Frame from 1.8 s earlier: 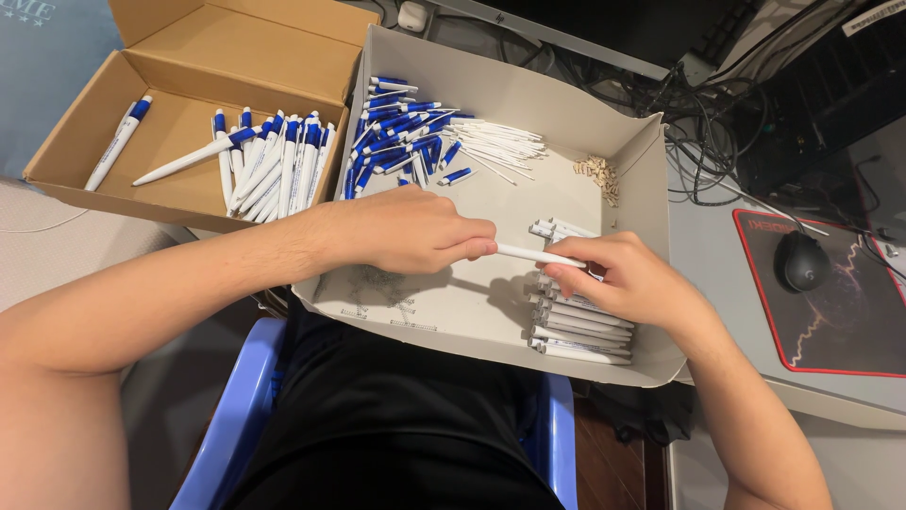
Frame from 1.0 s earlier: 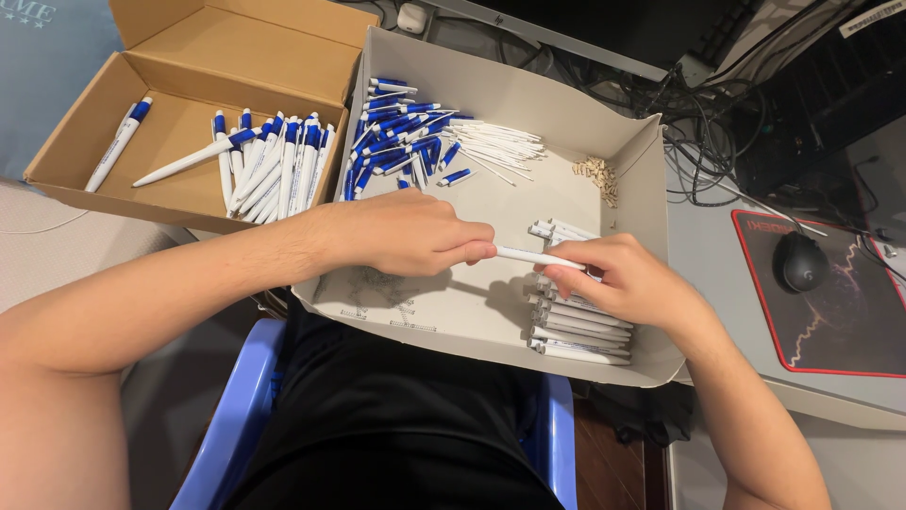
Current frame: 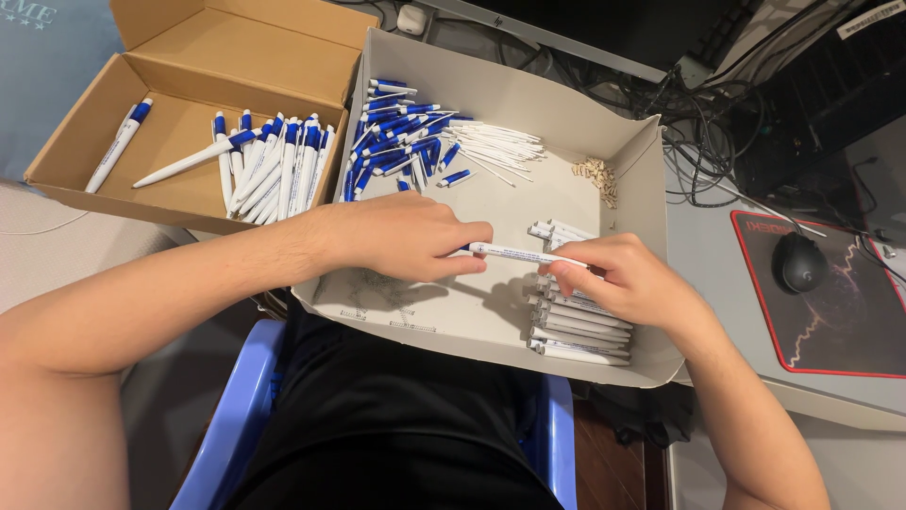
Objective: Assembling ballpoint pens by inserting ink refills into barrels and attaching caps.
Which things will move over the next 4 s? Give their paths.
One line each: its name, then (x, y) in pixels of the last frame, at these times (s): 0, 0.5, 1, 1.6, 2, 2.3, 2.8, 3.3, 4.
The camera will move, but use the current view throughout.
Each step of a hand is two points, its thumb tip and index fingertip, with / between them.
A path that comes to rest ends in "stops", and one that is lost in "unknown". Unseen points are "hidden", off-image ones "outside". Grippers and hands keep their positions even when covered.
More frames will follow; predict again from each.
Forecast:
white ballpoint pen with blue cap: (507, 252) (507, 252) (506, 252) (509, 220) (396, 77) (328, 77) (287, 147) (335, 146) (335, 146)
left hand: (480, 259)/(473, 259) (475, 257)/(472, 257) (474, 258)/(472, 255) (492, 211)/(501, 201) (385, 26)/(363, 57) (303, 42)/(262, 78) (295, 131)/(251, 148) (333, 94)/(271, 112) (491, 171)/(495, 166)
right hand: (557, 260)/(549, 282) (553, 254)/(560, 298) (558, 256)/(556, 301) (543, 278)/(562, 311) (544, 287)/(587, 300) (545, 288)/(571, 307) (545, 290)/(574, 308) (547, 290)/(552, 304) (559, 286)/(551, 295)

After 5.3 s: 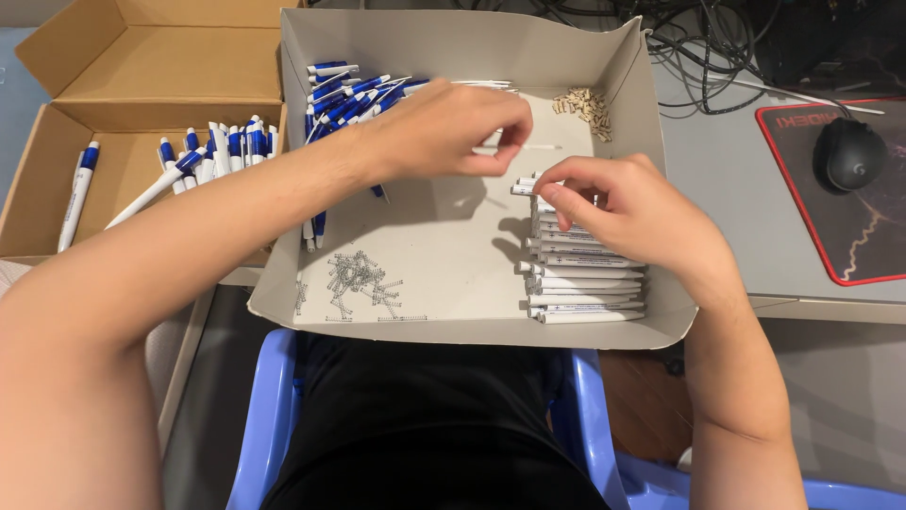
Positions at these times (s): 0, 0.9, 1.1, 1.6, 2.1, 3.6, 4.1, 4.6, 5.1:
thin white ink refill: (512, 147) (535, 222) (537, 221) (550, 217) (515, 225) (520, 257) (518, 233) (523, 217) (546, 158)
small metal spring: hidden hidden hidden (382, 293) (450, 195) (489, 242) (490, 214) (498, 193) (531, 124)
left hand: (500, 148)/(504, 149) (473, 231)/(464, 225) (384, 294)/(378, 276) (363, 287)/(370, 286) (438, 192)/(447, 195) (468, 234)/(475, 238) (460, 293)/(428, 236) (415, 378)/(378, 350) (502, 195)/(499, 171)
right hand: (547, 192)/(538, 207) (546, 207)/(526, 232) (550, 214)/(519, 222) (552, 222)/(551, 234) (524, 241)/(522, 244) (517, 262)/(511, 258) (524, 242)/(524, 243) (528, 229)/(529, 236) (545, 167)/(550, 179)

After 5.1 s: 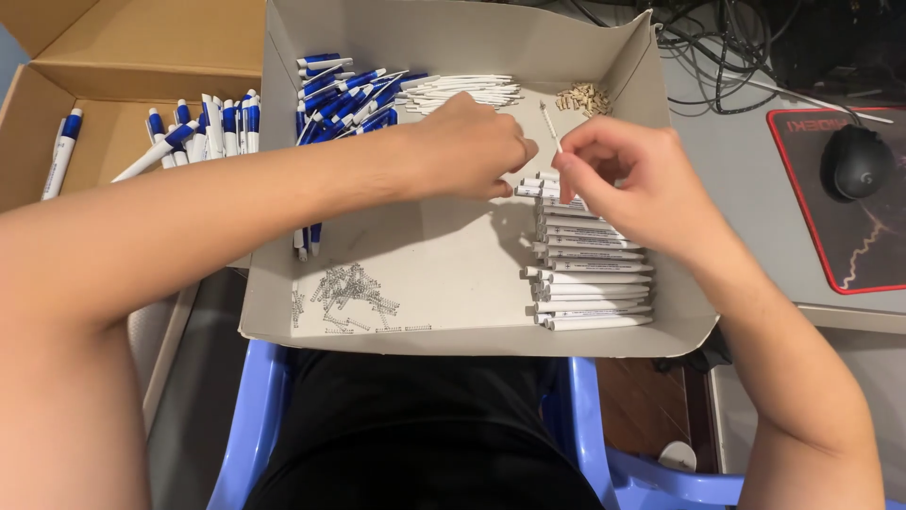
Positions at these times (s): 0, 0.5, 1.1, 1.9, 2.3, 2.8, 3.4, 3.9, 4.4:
thin white ink refill: (561, 152) (554, 164) (555, 166) (542, 184) (527, 197) (528, 196) (528, 196) (536, 188) (545, 176)
small metal spring: (546, 115) (535, 127) (538, 126) (524, 154) (505, 173) (505, 172) (503, 171) (510, 163) (507, 164)
white pen barrel: hidden (533, 182) (532, 168) (466, 154) (452, 211) (502, 278) (509, 278) (476, 240) (452, 174)
left hand: (507, 187)/(505, 163) (518, 194)/(510, 178) (530, 174)/(533, 159) (466, 139)/(475, 119) (454, 188)/(474, 175) (439, 270)/(465, 253) (449, 290)/(515, 297) (452, 254)/(456, 247) (430, 185)/(453, 182)
right hand: (559, 161)/(563, 174) (558, 178)/(546, 181) (558, 173)/(547, 180) (543, 192)/(547, 203) (533, 206)/(518, 211) (535, 201)/(519, 206) (532, 200)/(517, 206) (541, 191)/(527, 195) (551, 176)/(535, 183)

